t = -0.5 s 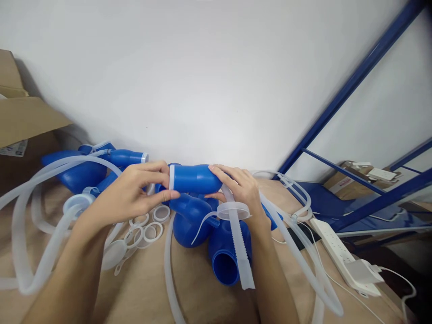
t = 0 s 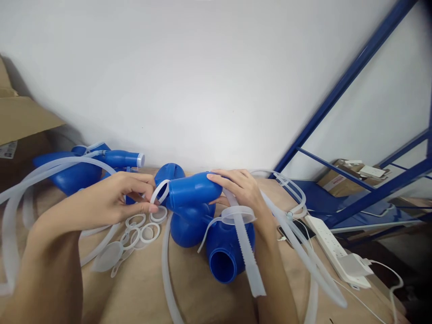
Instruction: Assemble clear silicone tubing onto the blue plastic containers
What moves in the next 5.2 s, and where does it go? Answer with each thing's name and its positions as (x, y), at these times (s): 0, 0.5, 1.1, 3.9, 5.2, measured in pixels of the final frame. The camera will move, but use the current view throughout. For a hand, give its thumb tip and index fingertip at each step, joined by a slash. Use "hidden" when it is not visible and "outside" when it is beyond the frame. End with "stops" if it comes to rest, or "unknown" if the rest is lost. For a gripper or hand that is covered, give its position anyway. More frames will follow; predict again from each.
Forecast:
blue funnel spout with clip: (194, 191) (189, 181) (169, 182) hidden (170, 163)
clear silicone tube with screw cap: (285, 221) (287, 220) (298, 213) (317, 206) (287, 204)
right hand: (208, 195)/(205, 173) (199, 198)/(201, 168) (215, 182)/(212, 175) (233, 180)/(238, 183) (203, 197)/(203, 197)

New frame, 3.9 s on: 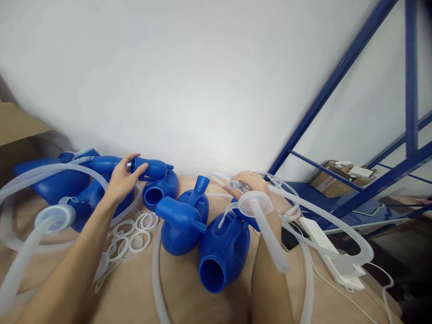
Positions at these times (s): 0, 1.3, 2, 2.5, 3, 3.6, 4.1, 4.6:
clear silicone tube with screw cap: (304, 209) (278, 207) (278, 208) (279, 207) (314, 193) (261, 201) (245, 201) (226, 186)
right hand: (223, 184)/(229, 187) (195, 202)/(194, 202) (198, 208)/(191, 201) (195, 205)/(192, 202) (248, 152)/(247, 153) (231, 204)/(214, 160) outside/(300, 280) outside

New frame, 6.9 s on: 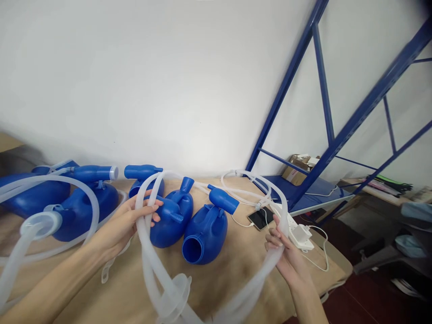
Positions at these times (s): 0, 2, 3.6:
clear silicone tube with screw cap: (203, 186) (253, 192) (253, 192)
blue container with clipped-on spout: (171, 218) (171, 218) (177, 198)
blue wide-mouth container with spout: (206, 233) (206, 233) (202, 189)
left hand: (162, 205)/(158, 193) (202, 161)/(200, 157) unknown
right hand: (275, 230)/(275, 217) (270, 179)/(271, 180) (199, 209)/(207, 182)

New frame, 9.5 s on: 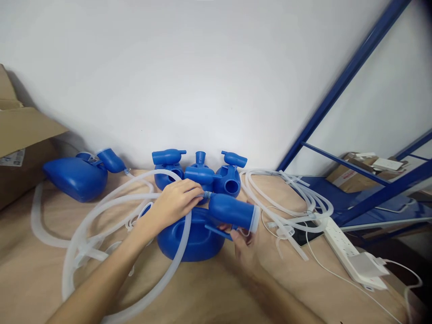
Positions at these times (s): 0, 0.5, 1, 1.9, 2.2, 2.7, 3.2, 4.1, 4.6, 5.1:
blue funnel spout with clip: (232, 212) (228, 187) (225, 187) (218, 183) (220, 182) (220, 185) (220, 193) (226, 200) (223, 195) (220, 199)
clear silicone tube with screw cap: (113, 202) (76, 190) (83, 191) (90, 190) (90, 191) (90, 187) (87, 187) (80, 209) stops
clear lid with strap: (255, 219) (256, 195) (251, 192) (243, 182) (246, 183) (246, 188) (247, 200) (256, 216) (253, 200) (252, 193)
left hand: (202, 197)/(203, 197) (200, 179)/(205, 183) (197, 175)/(198, 182) (195, 178)/(187, 189) (198, 180)/(189, 190) (196, 176)/(191, 191) (198, 177)/(192, 195) (187, 170)/(180, 188) (201, 197)/(201, 180) (207, 205)/(188, 207)
right hand: (229, 227)/(236, 208) (227, 210)/(226, 198) (224, 207)/(222, 201) (223, 199)/(236, 168) (226, 201)/(236, 170) (225, 205)/(231, 176) (227, 200)/(229, 182) (233, 214)/(245, 224) (234, 197)/(234, 188) (225, 193)/(242, 193)

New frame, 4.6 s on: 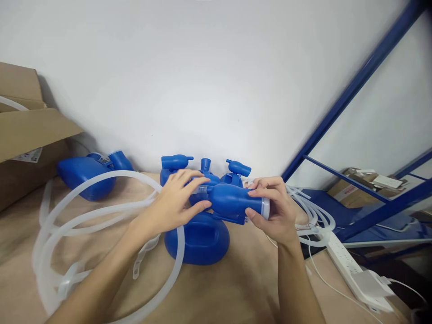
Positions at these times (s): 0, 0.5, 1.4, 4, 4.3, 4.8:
blue container with white rim: (197, 239) (197, 239) (197, 239) (197, 239) (197, 239) (237, 252)
blue funnel spout with clip: (234, 202) (230, 206) hidden (166, 191) (171, 194) (181, 210)
clear lid with strap: (266, 208) (263, 202) (261, 194) (162, 241) stops
left hand: (212, 203)/(212, 187) (217, 211)/(199, 211) unknown
right hand: (244, 205)/(245, 196) (235, 200)/(252, 201) (257, 180)/(259, 184) (166, 258)/(163, 232) (195, 234)/(189, 217) (212, 231)/(208, 213)

